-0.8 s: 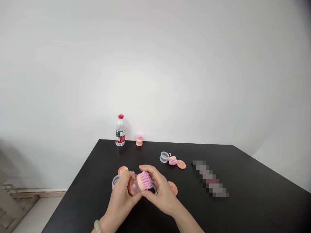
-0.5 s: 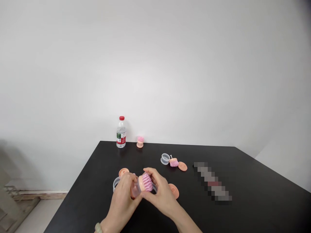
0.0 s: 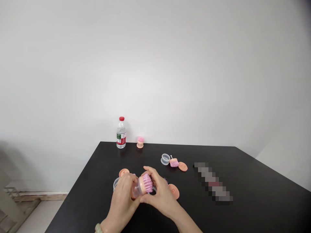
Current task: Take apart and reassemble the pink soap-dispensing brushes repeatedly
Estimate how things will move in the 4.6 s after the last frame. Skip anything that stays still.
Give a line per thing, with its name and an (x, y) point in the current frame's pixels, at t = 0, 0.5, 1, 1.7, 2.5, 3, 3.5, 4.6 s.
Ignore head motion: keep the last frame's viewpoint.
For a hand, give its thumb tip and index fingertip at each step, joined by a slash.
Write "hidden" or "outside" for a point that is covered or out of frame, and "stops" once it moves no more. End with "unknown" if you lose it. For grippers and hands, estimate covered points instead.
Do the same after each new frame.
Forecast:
pink bristle brush head: (146, 184) (148, 191) (153, 203) (145, 158) stops
clear plastic brush reservoir: (137, 188) (138, 197) (127, 210) (125, 175) (134, 181) (134, 182) (134, 183) (140, 162)
peach round brush cap: (133, 197) (135, 202) (115, 211) (129, 182) (141, 185) (141, 188) (143, 188) (149, 165)
left hand: (141, 191)/(136, 188) (148, 206)/(141, 191) (130, 188)/(137, 200) (127, 180)/(127, 167) (141, 185)/(136, 178) (138, 180)/(133, 181) (141, 182)/(136, 182) (145, 159)/(143, 153)
right hand: (142, 200)/(142, 169) (143, 213)/(143, 175) (146, 207)/(142, 196) (144, 167)/(142, 152) (136, 196)/(136, 183) (142, 191)/(136, 187) (138, 202)/(139, 183) (148, 166)/(150, 164)

